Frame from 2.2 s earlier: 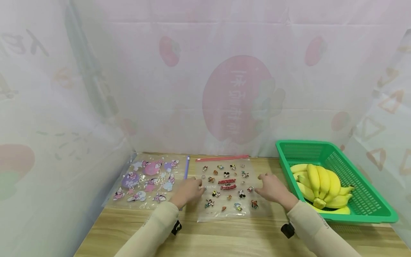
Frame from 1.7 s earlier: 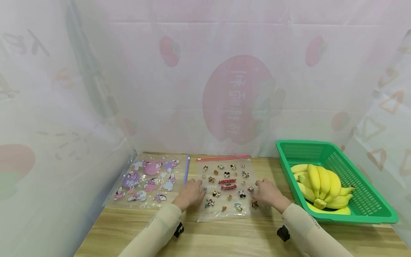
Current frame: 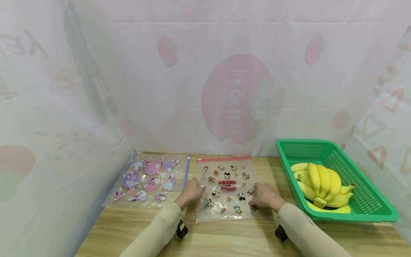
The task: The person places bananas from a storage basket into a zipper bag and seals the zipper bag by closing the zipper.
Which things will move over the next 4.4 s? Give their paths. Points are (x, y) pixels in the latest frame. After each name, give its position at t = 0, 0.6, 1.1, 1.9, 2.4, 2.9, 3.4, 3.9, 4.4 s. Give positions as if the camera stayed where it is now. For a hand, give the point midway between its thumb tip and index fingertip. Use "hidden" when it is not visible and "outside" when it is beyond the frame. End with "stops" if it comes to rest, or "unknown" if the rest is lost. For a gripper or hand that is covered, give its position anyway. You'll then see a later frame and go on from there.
left hand: (195, 182) (192, 184) (193, 185) (193, 183) (193, 176) (195, 171) (196, 160) (196, 155) (204, 158)
right hand: (246, 196) (246, 201) (250, 192) (251, 186) (251, 178) (252, 176) (249, 173) (249, 172) (249, 164)

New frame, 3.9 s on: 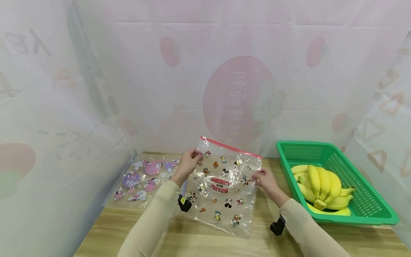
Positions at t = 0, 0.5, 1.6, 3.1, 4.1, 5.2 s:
clear Mickey zipper bag with red zipper: (220, 186) (222, 189) (217, 193) (220, 195) stops
left hand: (197, 155) (205, 158) (211, 153) (228, 152) (233, 152) (232, 151)
right hand: (249, 173) (250, 165) (239, 171) (235, 157) (234, 156) (233, 160)

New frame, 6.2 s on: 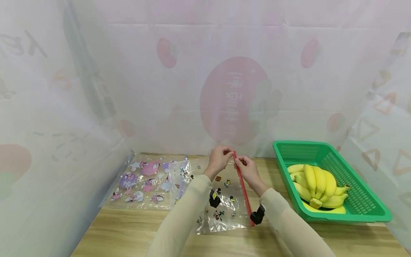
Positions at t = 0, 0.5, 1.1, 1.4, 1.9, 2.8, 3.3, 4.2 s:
clear Mickey zipper bag with red zipper: (217, 194) (217, 193) (216, 192) (216, 192) (215, 191) (214, 191) (212, 189) (209, 188)
left hand: (229, 152) (228, 150) (226, 150) (226, 150) (224, 148) (220, 146) (217, 144) (214, 140)
right hand: (230, 159) (230, 162) (229, 166) (230, 167) (230, 170) (229, 173) (229, 178) (231, 183)

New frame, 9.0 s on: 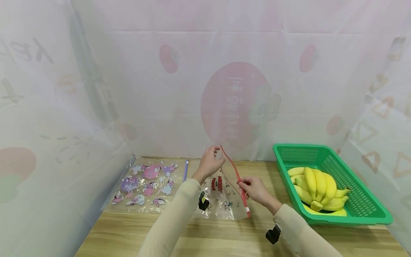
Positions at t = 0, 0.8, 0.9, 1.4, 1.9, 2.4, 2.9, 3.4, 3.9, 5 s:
left hand: (218, 153) (218, 173) (219, 174) (218, 175) (219, 181) (220, 181) (218, 176) (215, 173) (221, 176) (225, 174)
right hand: (232, 184) (236, 185) (236, 185) (238, 184) (239, 184) (240, 185) (244, 185) (246, 184) (243, 186) (269, 169)

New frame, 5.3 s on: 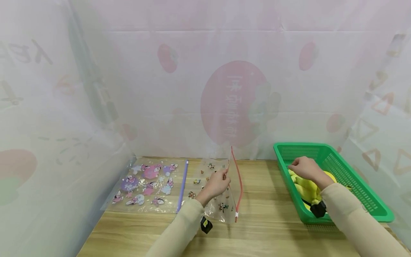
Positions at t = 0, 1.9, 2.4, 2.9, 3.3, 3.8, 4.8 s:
bunch of three yellow bananas: (322, 183) hidden hidden hidden (299, 162) (290, 164) (263, 177)

